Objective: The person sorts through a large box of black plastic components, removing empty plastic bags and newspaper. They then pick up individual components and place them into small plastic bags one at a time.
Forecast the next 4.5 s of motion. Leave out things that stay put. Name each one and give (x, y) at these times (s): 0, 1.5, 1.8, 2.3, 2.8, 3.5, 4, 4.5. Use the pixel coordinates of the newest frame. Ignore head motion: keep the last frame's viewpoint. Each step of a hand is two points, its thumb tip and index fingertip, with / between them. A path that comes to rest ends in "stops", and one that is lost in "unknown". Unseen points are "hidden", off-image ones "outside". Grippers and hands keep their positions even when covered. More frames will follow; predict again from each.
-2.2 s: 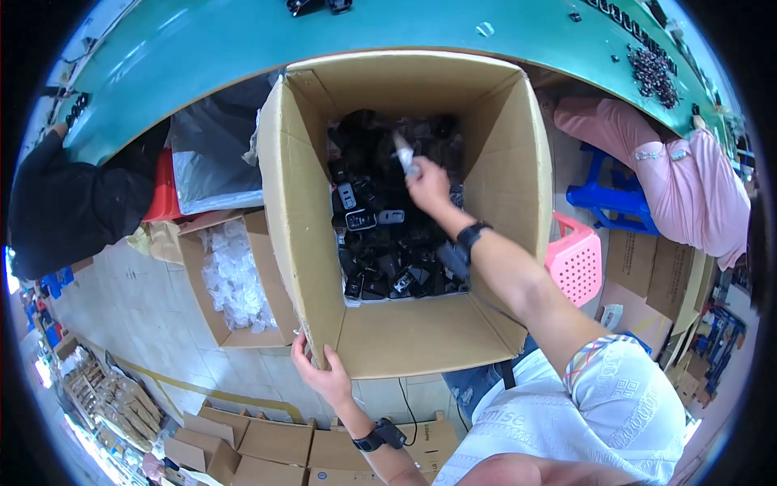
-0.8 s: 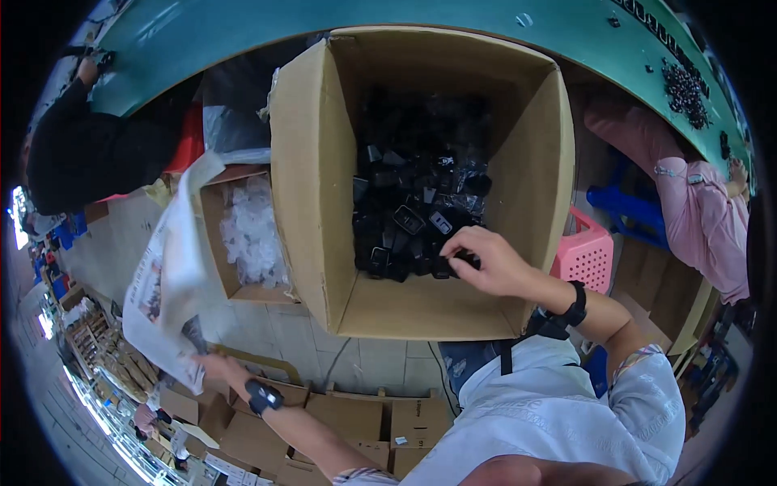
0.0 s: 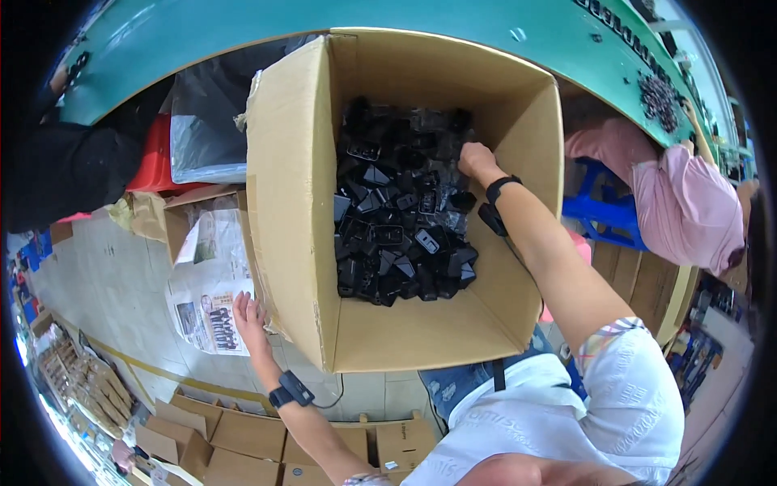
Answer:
wad of clear plastic bags: hidden (416, 262) (412, 260) (437, 266) (396, 271) (406, 275) (403, 282) (416, 275)
small clear plastic bag: hidden hidden (456, 159) (407, 201) (393, 232) (397, 231) (392, 238) (409, 227)
left hand: (250, 302)/(241, 293) (391, 263)/(403, 244) (388, 260)/(398, 250) (420, 220)/(420, 226) (386, 248)/(378, 247) (377, 238)/(376, 217) (393, 228)/(393, 204) (389, 236)/(388, 211)
right hand: (466, 163)/(468, 158) (443, 154)/(446, 147) (461, 161)/(458, 162) (429, 204)/(425, 204) (456, 157)/(455, 155) (450, 168)/(446, 165) (476, 153)/(472, 150) (471, 160)/(464, 153)

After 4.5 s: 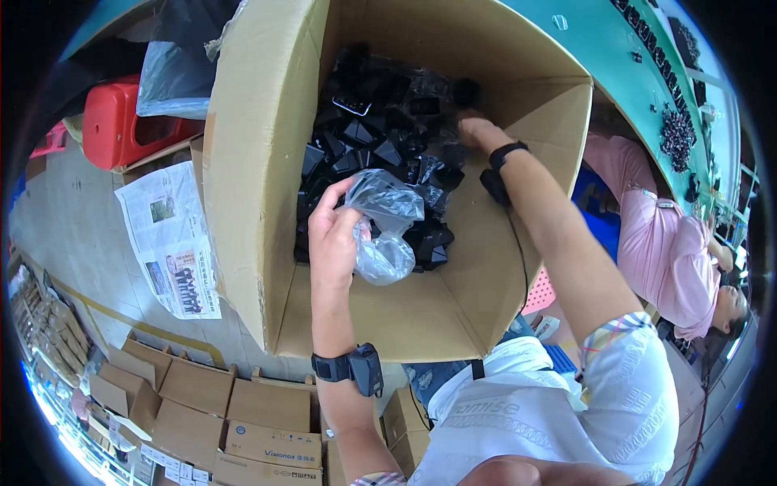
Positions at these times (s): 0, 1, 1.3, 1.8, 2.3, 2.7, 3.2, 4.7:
wad of clear plastic bags: (384, 259) (394, 248) (390, 243) (384, 244) (375, 243) (372, 244) (364, 250) (339, 325)
small clear plastic bag: (385, 200) (382, 184) (372, 183) (361, 186) (356, 181) (355, 191) (393, 181) hidden
left hand: (359, 207)/(363, 178) (358, 198)/(366, 181) (348, 202)/(352, 187) (338, 202)/(341, 188) (328, 204)/(327, 189) (325, 208)/(317, 192) (340, 204)/(331, 193) (340, 335)/(330, 325)
right hand: (466, 138)/(460, 130) (412, 192)/(410, 184) (399, 193)/(402, 183) (385, 209)/(396, 188) (390, 201)/(395, 194) (390, 198)/(396, 198) (435, 166)/(432, 176) (427, 141)/(435, 135)

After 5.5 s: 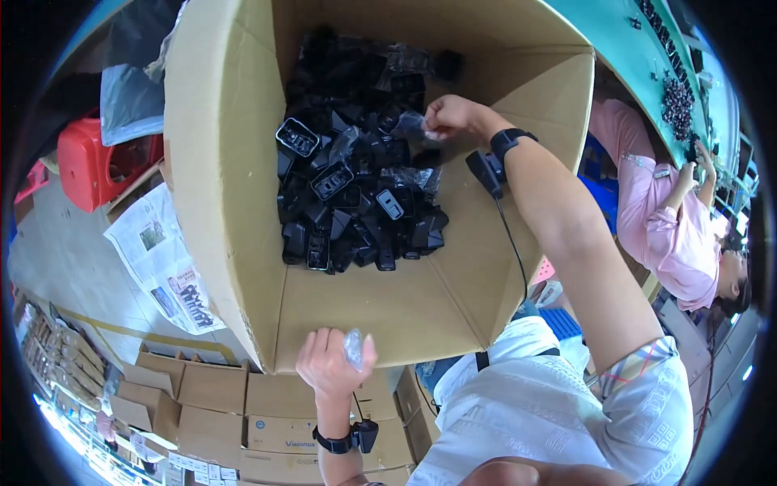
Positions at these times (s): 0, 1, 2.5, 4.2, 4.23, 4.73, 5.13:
wad of clear plastic bags: (353, 349) (352, 355) (356, 344) (314, 295) (314, 293) (317, 260) (322, 302)
bunch of clear plastic bags: (413, 125) hidden (434, 102) (347, 305) (348, 306) hidden hidden
left hand: (354, 340)/(343, 347) (341, 338)/(340, 339) (346, 326)/(342, 329) (269, 272)/(285, 260) (263, 268)/(281, 260) (327, 272)/(295, 246) (293, 298)/(303, 271)
right hand: (434, 131)/(431, 134) (406, 98)/(420, 93) (425, 71)/(422, 75) (335, 299)/(311, 269) (336, 293)/(310, 251) (323, 248)/(305, 249) (329, 313)/(307, 290)

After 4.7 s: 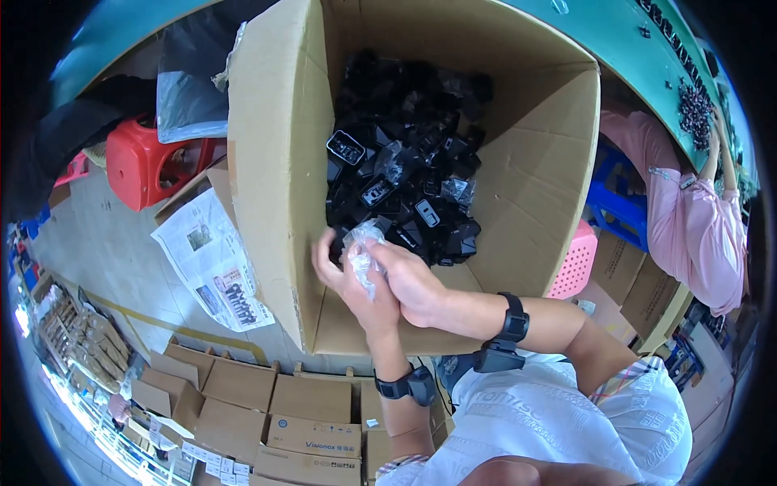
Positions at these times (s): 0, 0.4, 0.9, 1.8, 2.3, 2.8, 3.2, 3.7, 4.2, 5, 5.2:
wad of clear plastic bags: (363, 253) (363, 293) (375, 298) (396, 306) (390, 291) (517, 337) (466, 302) (389, 330) (390, 327) (393, 322) (396, 321)
small clear plastic bag: (390, 159) (390, 159) (380, 187) (401, 254) hidden hidden hidden hidden hidden hidden hidden
bunch of clear plastic bags: hidden hidden hidden hidden hidden hidden hidden (454, 88) (501, 126) (482, 110) (502, 151)
left hand: (371, 263)/(344, 241) (337, 288)/(348, 266) (374, 273)/(341, 249) (396, 288)/(391, 280) (395, 278)/(389, 272) (557, 338)/(564, 320) (470, 313)/(477, 275) (389, 328)/(386, 315) (388, 325)/(385, 311) (393, 321)/(387, 308) (395, 317)/(389, 306)
right hand: (369, 242)/(353, 244) (369, 301)/(351, 280) (391, 198)/(389, 196) (427, 255)/(419, 234) (434, 245)/(428, 239) (450, 77)/(451, 65) (461, 86)/(464, 77) (463, 85)/(460, 84) (481, 97)/(487, 95) (458, 113)/(455, 110) (470, 153)/(467, 148)

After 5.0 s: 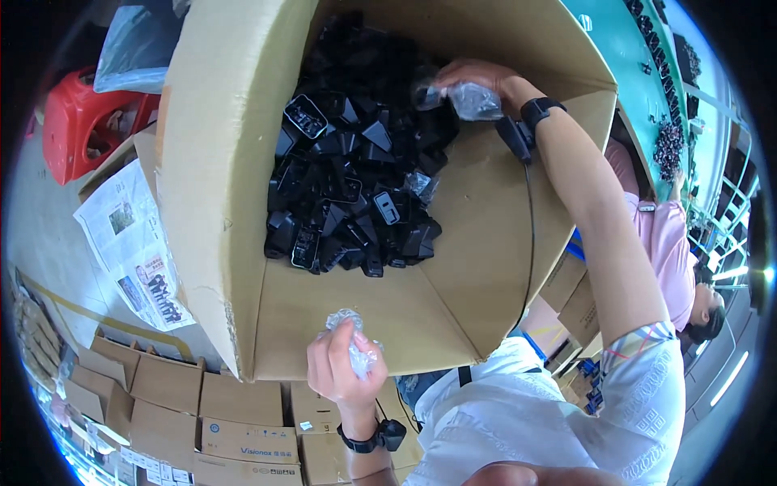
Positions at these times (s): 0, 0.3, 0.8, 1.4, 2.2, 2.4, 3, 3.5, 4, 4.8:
bunch of clear plastic bags: (467, 100) (478, 147) (428, 136) (408, 105) (385, 73) (383, 76) (400, 69) (403, 81) (403, 88) hidden
right hand: (441, 97)/(436, 94) (442, 144)/(438, 138) (397, 115)/(406, 110) (414, 77)/(410, 71) (387, 34)/(393, 39) (381, 33)/(391, 34) (397, 36)/(395, 34) (423, 57)/(419, 52) (397, 50)/(399, 46) (343, 35)/(346, 34)

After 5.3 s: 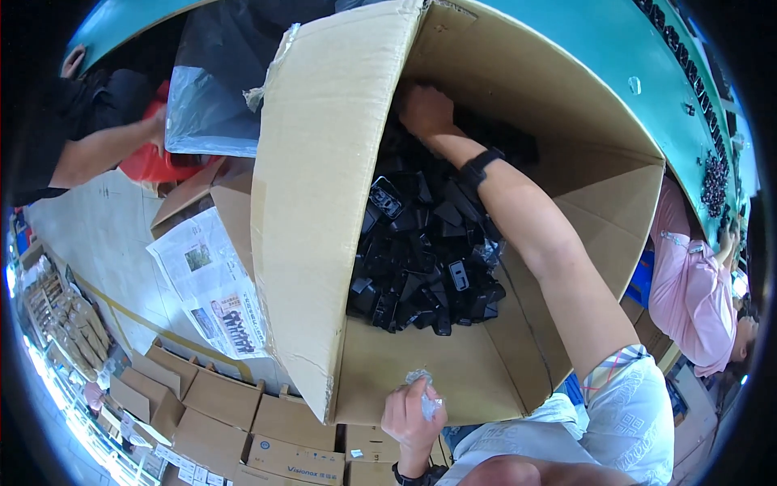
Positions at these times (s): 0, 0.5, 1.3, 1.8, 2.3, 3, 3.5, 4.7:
bunch of clear plastic bags: hidden hidden (452, 183) (471, 181) (462, 155) (477, 134) (417, 147) (487, 153)
right hand: (405, 104)/(409, 102) (408, 92)/(409, 89) (429, 166)/(435, 161) (453, 149)/(468, 140) (438, 141)/(440, 139) (461, 116)/(465, 113) (403, 118)/(406, 112) (443, 147)/(446, 144)

